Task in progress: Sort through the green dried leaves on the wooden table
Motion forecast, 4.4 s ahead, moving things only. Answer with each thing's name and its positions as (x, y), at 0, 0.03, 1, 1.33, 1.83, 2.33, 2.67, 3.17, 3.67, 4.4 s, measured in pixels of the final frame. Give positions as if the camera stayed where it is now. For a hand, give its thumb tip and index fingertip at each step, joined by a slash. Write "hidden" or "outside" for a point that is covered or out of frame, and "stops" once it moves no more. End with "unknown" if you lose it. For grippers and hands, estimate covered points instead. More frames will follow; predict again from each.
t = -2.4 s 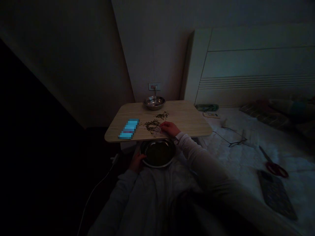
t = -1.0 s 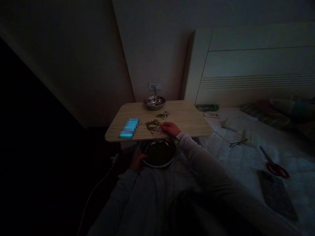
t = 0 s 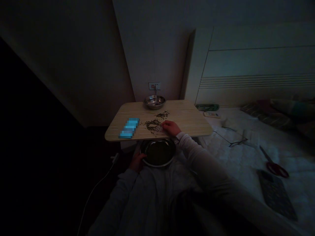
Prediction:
clear plastic scraper: (159, 128) (159, 128) (162, 122) (162, 123) (152, 128) (157, 124) (154, 117) (145, 121) (142, 124) (149, 126)
right hand: (161, 127)/(160, 127) (161, 127)/(160, 127) (165, 122)/(163, 120) (165, 122)/(162, 119) (154, 131)/(152, 128) (160, 123)/(157, 120) (160, 119)/(155, 116) (150, 121)/(146, 119) (148, 123)/(145, 123) (152, 124)/(149, 126)

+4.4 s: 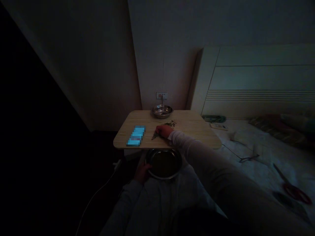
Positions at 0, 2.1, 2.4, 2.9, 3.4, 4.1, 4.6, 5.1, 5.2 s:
clear plastic scraper: (155, 134) (176, 127) (184, 137) (181, 141) (176, 144) (171, 141) (168, 137) (168, 139) (168, 141)
right hand: (159, 133)/(156, 134) (179, 128)/(178, 127) (190, 138)/(189, 136) (187, 143)/(186, 141) (182, 147)/(180, 145) (177, 142)/(173, 141) (173, 138)/(169, 137) (174, 140)/(170, 139) (175, 142)/(170, 140)

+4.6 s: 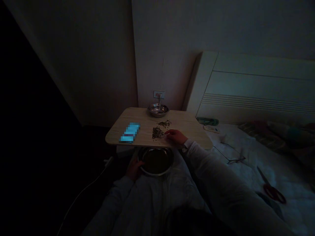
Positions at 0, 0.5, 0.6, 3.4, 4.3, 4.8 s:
clear plastic scraper: (162, 136) (162, 138) (162, 139) (160, 139) (167, 134) (169, 126)
right hand: (167, 137)/(164, 136) (168, 139)/(164, 138) (168, 141)/(164, 139) (164, 140)/(159, 139) (172, 133)/(169, 132) (174, 127)/(170, 125)

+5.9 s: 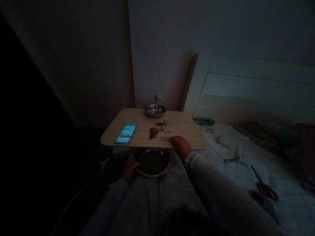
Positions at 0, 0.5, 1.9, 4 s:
clear plastic scraper: (165, 139) (164, 134) (150, 136) (153, 137)
right hand: (172, 142)/(167, 141) (170, 134)/(167, 134) (152, 140)/(151, 137) (155, 141)/(155, 137)

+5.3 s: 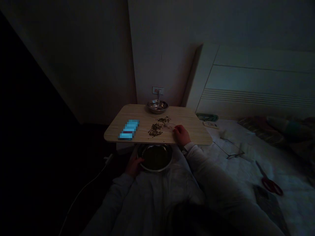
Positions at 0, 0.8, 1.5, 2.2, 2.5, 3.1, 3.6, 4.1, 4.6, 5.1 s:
clear plastic scraper: (169, 128) (168, 131) (169, 133) (168, 135) (168, 136) (169, 137) (169, 136) (167, 136) stops
right hand: (174, 130)/(174, 129) (173, 132)/(173, 131) (175, 134)/(175, 134) (175, 136)/(175, 135) (175, 136)/(175, 136) (175, 136)/(175, 137) (175, 136)/(175, 135) (173, 137)/(173, 136) stops

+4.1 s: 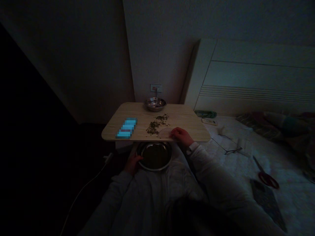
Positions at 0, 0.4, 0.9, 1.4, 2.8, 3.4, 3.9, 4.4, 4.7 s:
clear plastic scraper: (165, 133) (165, 134) (164, 135) (167, 131) (157, 128) (154, 127) (154, 128) stops
right hand: (172, 134)/(172, 134) (172, 134)/(172, 134) (170, 136)/(171, 135) (172, 134)/(174, 133) (161, 131)/(161, 129) (158, 128)/(158, 127) (158, 130)/(158, 129) stops

